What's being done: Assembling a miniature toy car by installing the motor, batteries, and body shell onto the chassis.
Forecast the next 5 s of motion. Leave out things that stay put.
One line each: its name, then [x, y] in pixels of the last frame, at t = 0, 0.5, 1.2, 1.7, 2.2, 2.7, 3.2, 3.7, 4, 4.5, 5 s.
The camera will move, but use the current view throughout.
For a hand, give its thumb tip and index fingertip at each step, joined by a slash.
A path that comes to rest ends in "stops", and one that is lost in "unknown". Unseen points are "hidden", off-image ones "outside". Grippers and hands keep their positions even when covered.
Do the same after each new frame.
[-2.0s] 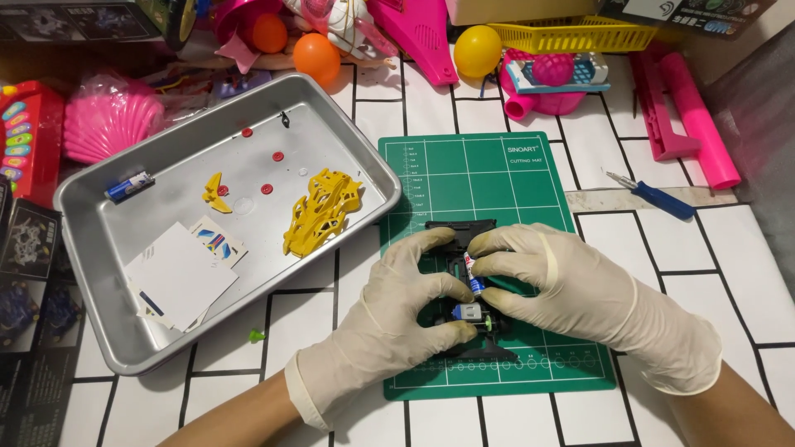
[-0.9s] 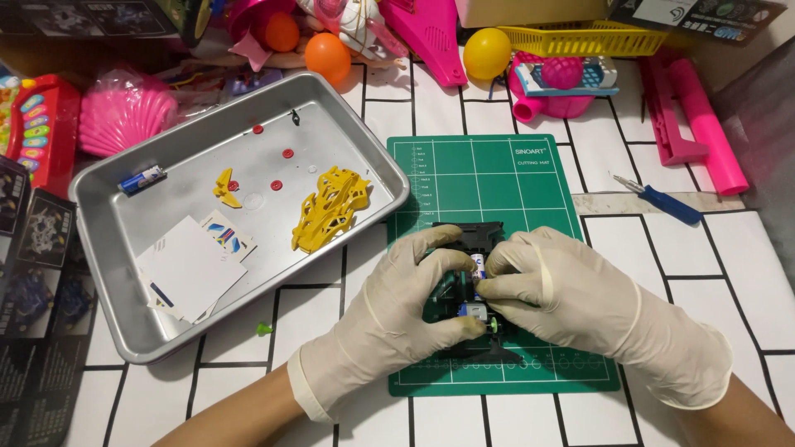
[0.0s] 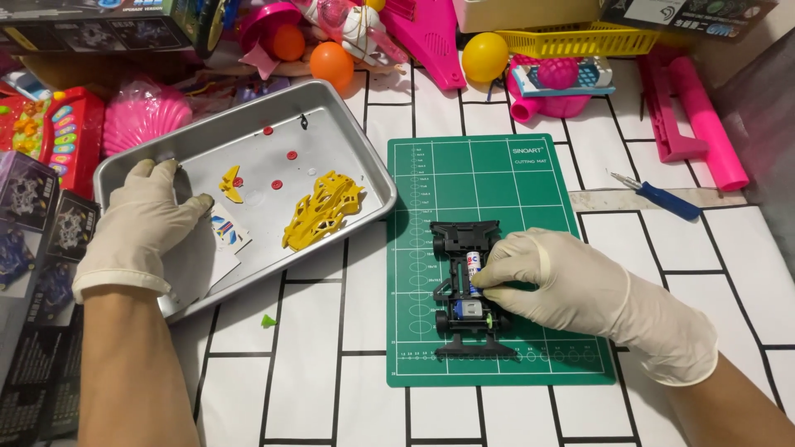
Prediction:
blue and white AA battery: [172, 184] [177, 187] [426, 232] [459, 259] [461, 267] stops
left hand: [207, 199]/[172, 159] [168, 193]/[166, 181] [409, 234]/[428, 234] [449, 263]/[457, 245] [448, 268]/[459, 248] [452, 308]/[445, 266] [455, 310]/[452, 278] [455, 317]/[450, 282] stops
right hand: [483, 292]/[477, 288] [494, 257]/[491, 252] [484, 266]/[477, 241] [469, 275]/[469, 258] [467, 284]/[458, 265] [476, 291]/[468, 277] [466, 286]/[462, 276] [477, 279]/[463, 285] [476, 279]/[478, 294] [489, 277]/[463, 290] [483, 284]/[462, 291]

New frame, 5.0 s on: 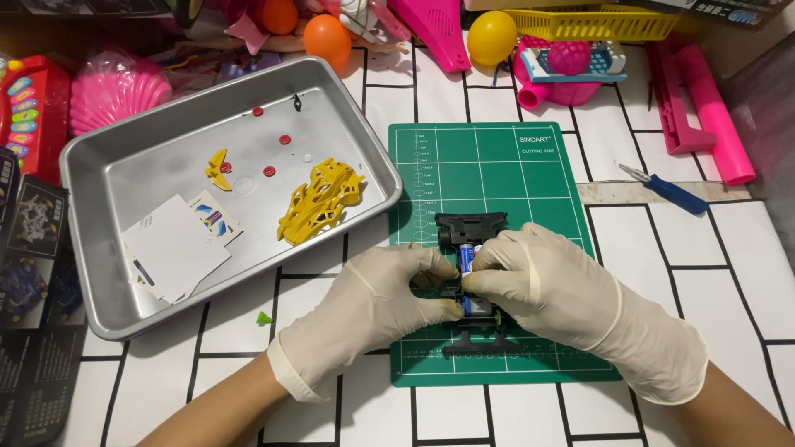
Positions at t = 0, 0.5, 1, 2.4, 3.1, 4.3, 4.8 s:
blue and white AA battery: [467, 263] [467, 263] [468, 263] [468, 263] [468, 263] [474, 246] [474, 250]
left hand: [462, 314]/[455, 278] [461, 313]/[456, 279] [459, 309]/[455, 277] [445, 294]/[450, 278] [445, 295]/[451, 278] [469, 257]/[475, 237] [467, 256]/[470, 241]
right hand: [490, 277]/[469, 285] [479, 280]/[468, 285] [473, 280]/[470, 283] [470, 278]/[472, 281] [470, 272]/[476, 279] [486, 251]/[476, 222] [484, 280]/[465, 218]

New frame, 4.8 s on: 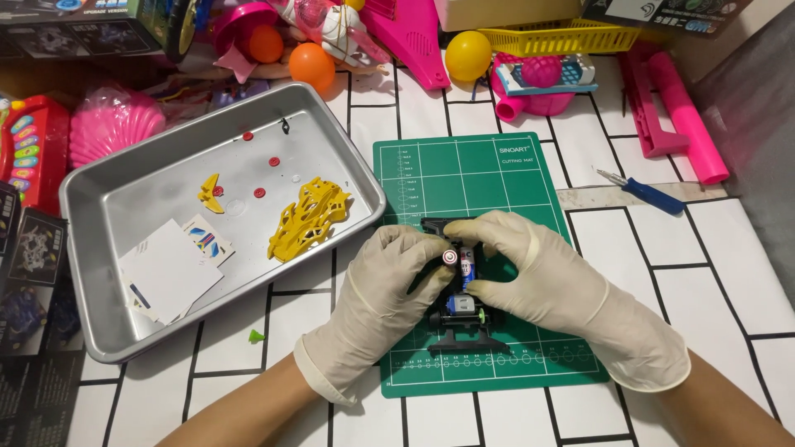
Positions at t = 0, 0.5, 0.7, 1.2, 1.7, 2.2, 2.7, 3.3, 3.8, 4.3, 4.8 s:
blue and white AA battery: [467, 267] [472, 260] [470, 261] [464, 266] [370, 189] [154, 182] [169, 178] [160, 181] stops
blue and white AA battery: [448, 258] [452, 262] [455, 264] [448, 271] [350, 195] [145, 192] [138, 196] [126, 202] stops
black toy car chassis: [462, 289] [463, 299] [463, 299] [463, 299] [463, 299] [458, 298] [461, 299] [464, 309] stops
yellow toy car body shell: [309, 219] [309, 219] [309, 219] [309, 219] [309, 219] [309, 219] [309, 219] [319, 209] [312, 193] [428, 276] [442, 232]
left hand: [449, 265]/[450, 250] [451, 273]/[452, 247] [459, 273]/[458, 245] [461, 270]/[462, 249] [355, 192]/[346, 170] [140, 175]/[138, 173] [152, 172]/[124, 142] [319, 235]/[302, 189] [321, 198]/[308, 156] [424, 281]/[431, 235] [427, 258]/[409, 200]
right hand: [467, 287]/[446, 228] [465, 270]/[452, 228] [466, 271]/[451, 231] [470, 271]/[453, 234] [477, 243]/[468, 219] [471, 255]/[458, 240] [471, 254]/[458, 236] [484, 235]/[473, 219] [486, 228]/[477, 215] [450, 291]/[448, 249] [482, 259]/[484, 222]

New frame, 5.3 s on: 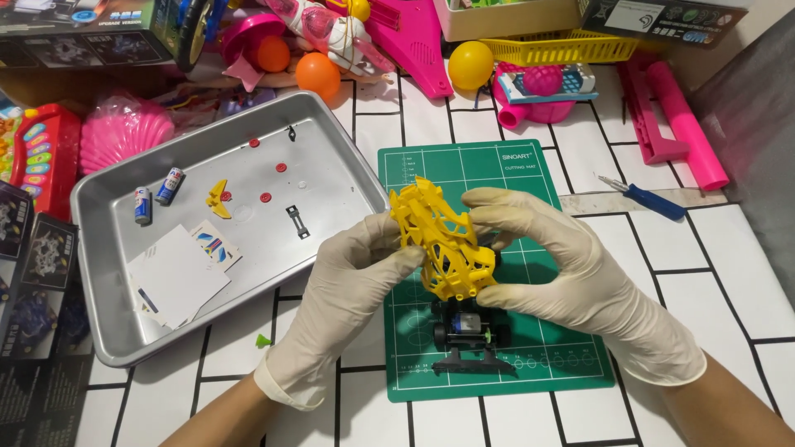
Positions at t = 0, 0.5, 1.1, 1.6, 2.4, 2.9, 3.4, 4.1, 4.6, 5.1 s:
black toy car chassis: [467, 313] [467, 313] [467, 313] [465, 303] [466, 316] [454, 291] [441, 280] [442, 295] [449, 300] [452, 297]
yellow toy car body shell: [442, 241] [454, 259] [458, 268] [472, 285] [478, 306] [460, 286] [450, 282] [447, 290] [452, 289] [453, 287]
left hand: [421, 253]/[430, 224] [432, 260]/[442, 230] [437, 262]/[448, 240] [414, 254]/[427, 232] [434, 251]/[431, 248] [424, 239]/[437, 225] [413, 241]/[433, 223] [414, 233]/[439, 226] [437, 262]/[430, 226] [439, 290]/[429, 234]
right hand: [479, 300]/[471, 223] [485, 329]/[464, 243] [480, 325]/[464, 252] [512, 339]/[481, 265] [522, 370]/[483, 288] [492, 340]/[473, 278] [479, 306]/[471, 283] [461, 332]/[455, 264] [486, 345]/[462, 273] [482, 340]/[463, 271]

